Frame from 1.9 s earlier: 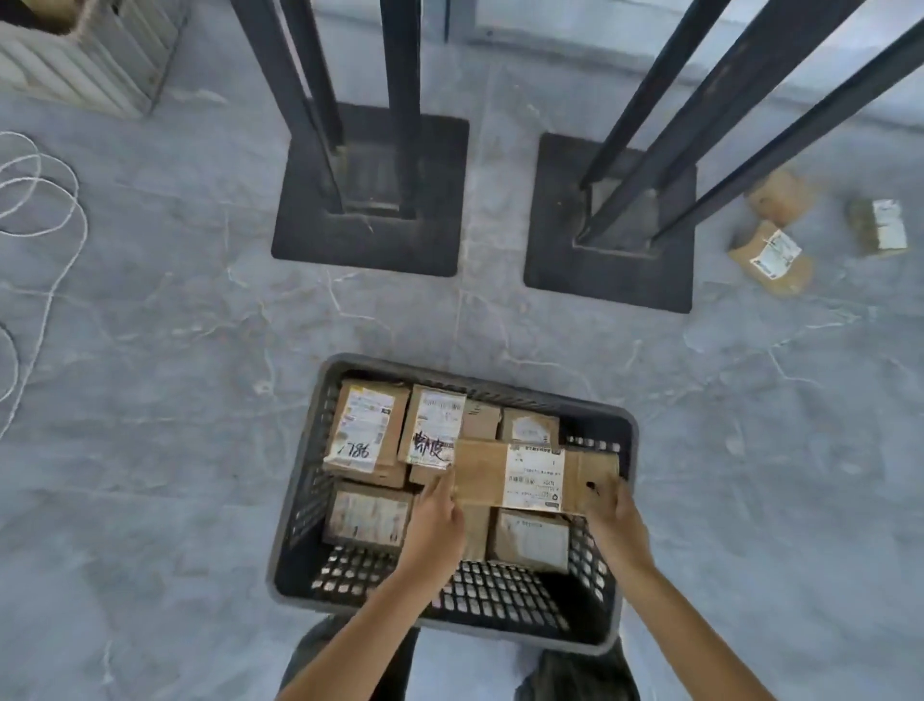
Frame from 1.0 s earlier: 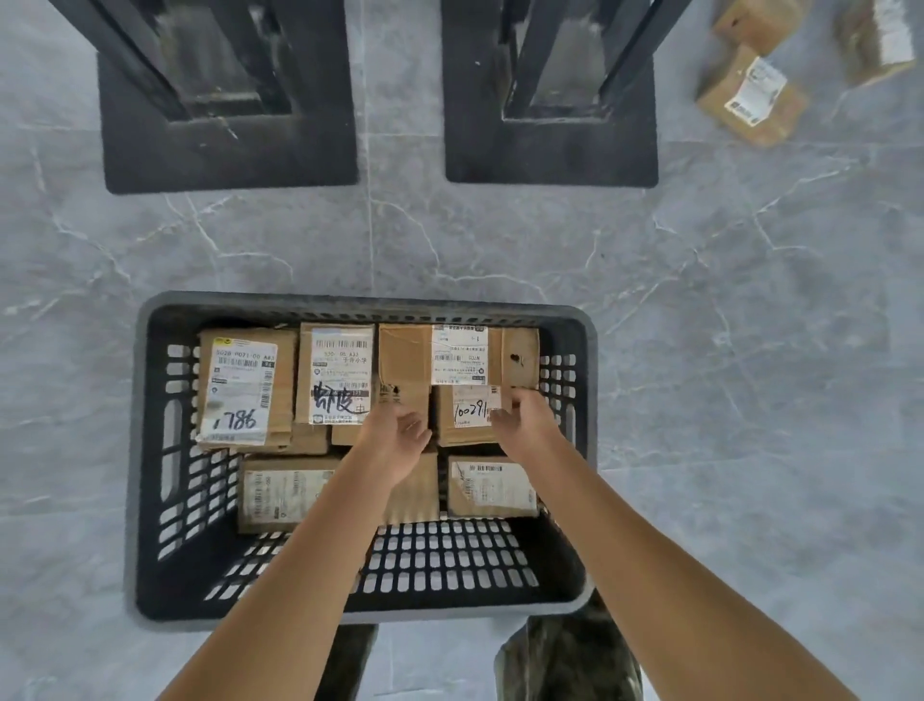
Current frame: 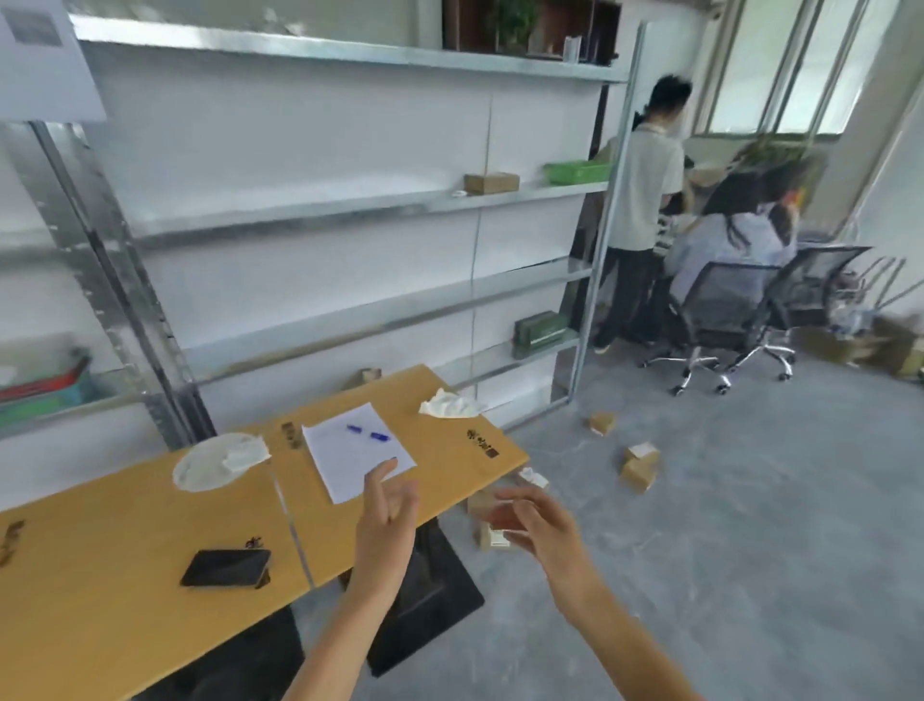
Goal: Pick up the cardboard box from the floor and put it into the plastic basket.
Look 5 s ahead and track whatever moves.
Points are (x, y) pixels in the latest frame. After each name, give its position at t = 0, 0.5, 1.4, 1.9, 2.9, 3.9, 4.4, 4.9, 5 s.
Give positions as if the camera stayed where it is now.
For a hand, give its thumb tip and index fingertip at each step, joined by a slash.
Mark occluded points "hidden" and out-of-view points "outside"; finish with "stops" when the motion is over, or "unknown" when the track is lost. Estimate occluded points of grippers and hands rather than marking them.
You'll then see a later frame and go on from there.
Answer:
cardboard box with large blue-marked label: (638, 473) (638, 473) (638, 473) (638, 473) (638, 473) (644, 279) (668, 218) (663, 217) (658, 219)
left hand: (417, 477)/(404, 455) (652, 419)/(631, 398) (657, 344)/(649, 336) (677, 327)/(676, 321) (624, 455)/(618, 448) (638, 279)/(632, 269) (663, 228)/(655, 207) (671, 210)/(650, 208) (667, 210)/(646, 212)
right hand: (519, 504)/(495, 503) (851, 449)/(824, 442) (768, 368)/(754, 363) (752, 347)/(741, 342) (661, 464)/(661, 468) (668, 287)/(664, 278) (697, 227)/(695, 213) (687, 225)/(687, 203) (681, 228)/(680, 206)

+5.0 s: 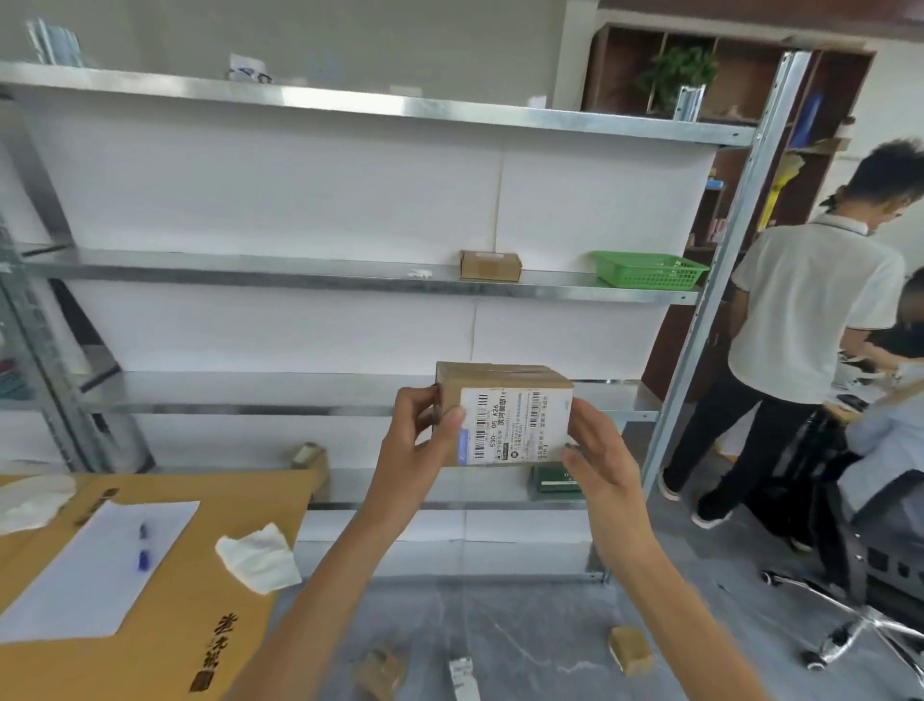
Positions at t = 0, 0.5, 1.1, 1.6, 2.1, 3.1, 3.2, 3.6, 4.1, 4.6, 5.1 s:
cardboard box with large blue-marked label: (504, 415) (216, 484) outside hidden hidden outside outside outside outside outside outside
left hand: (463, 411)/(452, 396) (180, 443)/(206, 440) outside unknown
right hand: (561, 451)/(561, 402) (330, 516)/(355, 471) outside/(173, 699) unknown

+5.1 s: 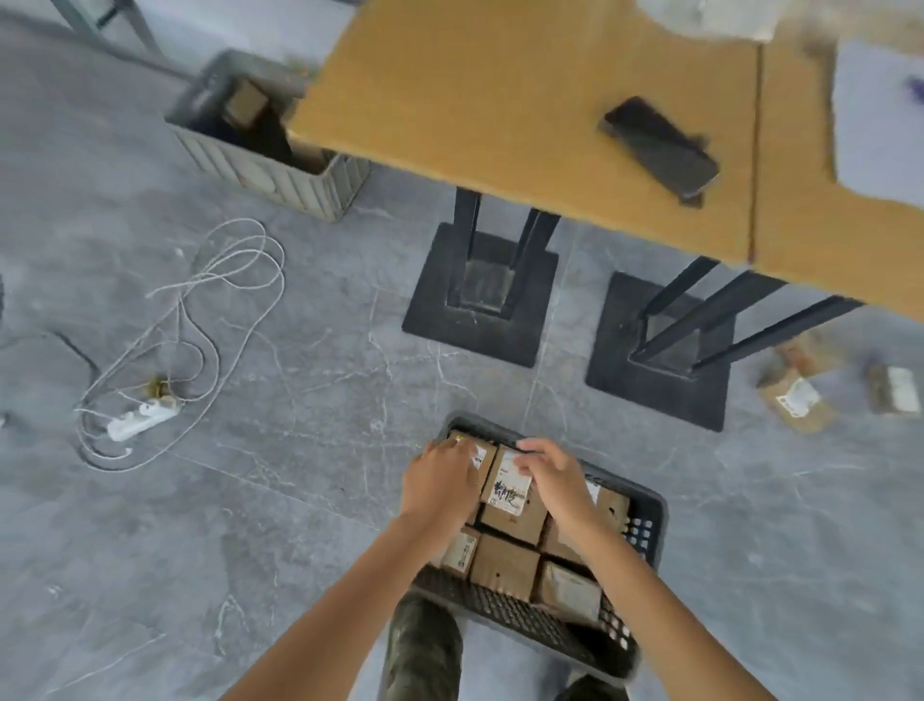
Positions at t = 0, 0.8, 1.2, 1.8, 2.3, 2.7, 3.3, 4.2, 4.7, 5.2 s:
flat taped cardboard box with white label: (797, 400) (797, 400) (797, 400) (797, 400) (797, 400) (797, 400) (797, 400) (864, 402) outside hidden

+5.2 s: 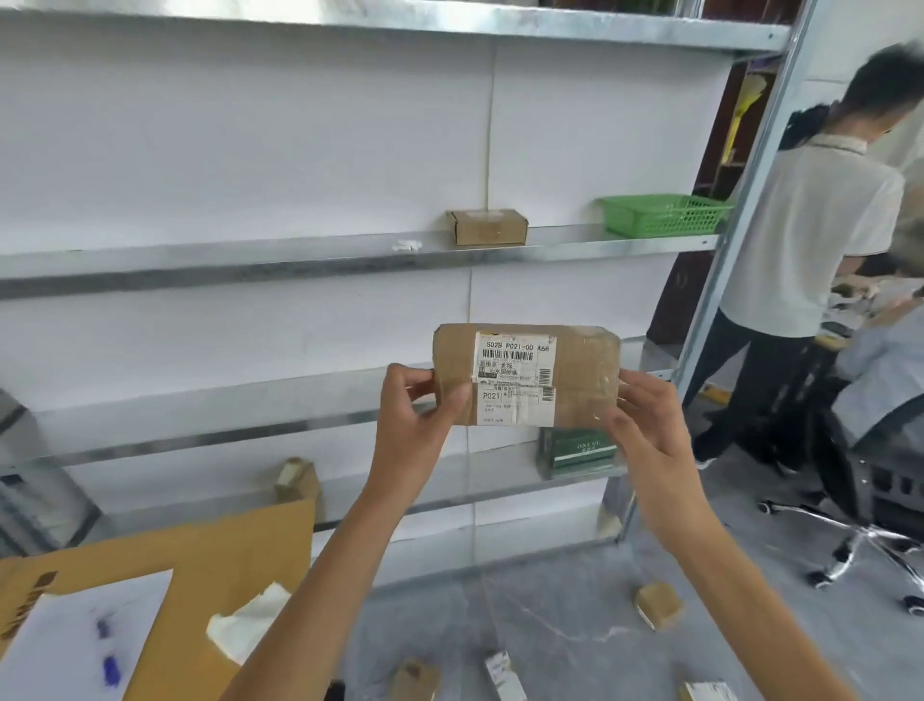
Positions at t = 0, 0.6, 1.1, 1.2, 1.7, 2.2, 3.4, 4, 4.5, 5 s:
flat taped cardboard box with white label: (525, 376) (279, 668) hidden hidden hidden hidden hidden outside outside hidden
left hand: (467, 386)/(438, 381) outside/(145, 637) unknown
right hand: (607, 407)/(612, 375) outside/(454, 648) outside unknown

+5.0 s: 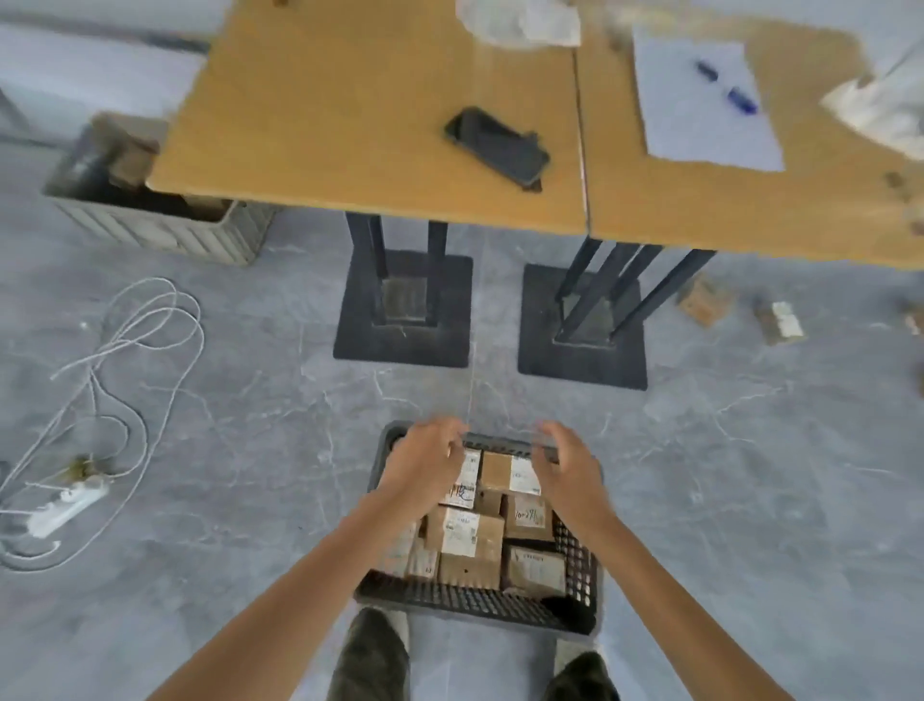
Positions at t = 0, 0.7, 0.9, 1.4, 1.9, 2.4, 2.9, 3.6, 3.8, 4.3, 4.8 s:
small cardboard box with torn label: (780, 322) (780, 322) (780, 322) (780, 322) (780, 322) (780, 322) (780, 322) (780, 322) (778, 320) (921, 234) outside

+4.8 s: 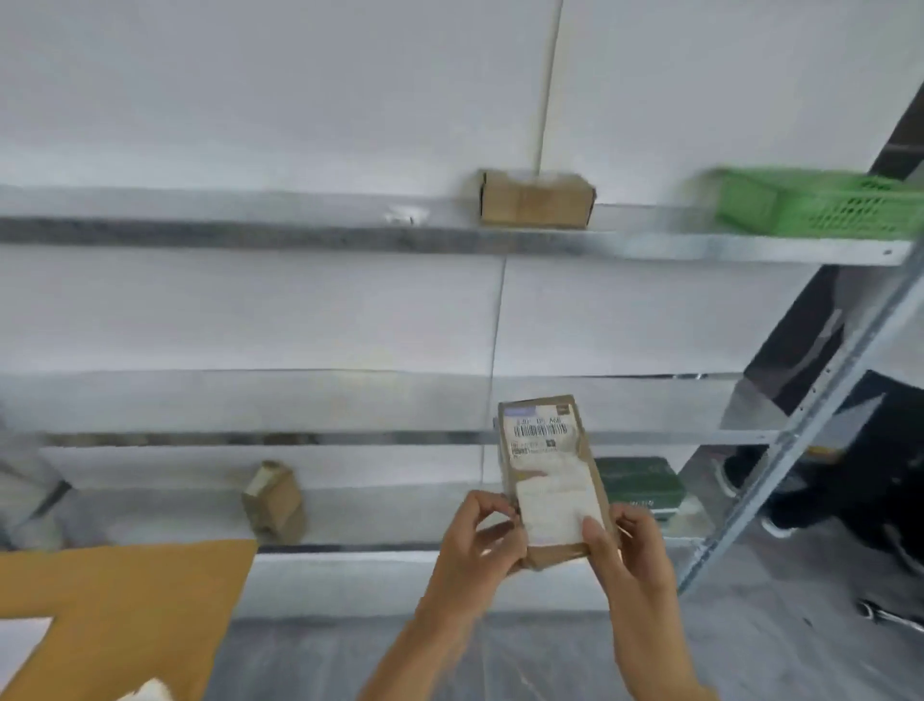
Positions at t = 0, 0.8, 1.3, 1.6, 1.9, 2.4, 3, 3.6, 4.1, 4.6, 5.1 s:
small cardboard box with torn label: (553, 480) hidden hidden hidden hidden hidden hidden hidden outside outside outside

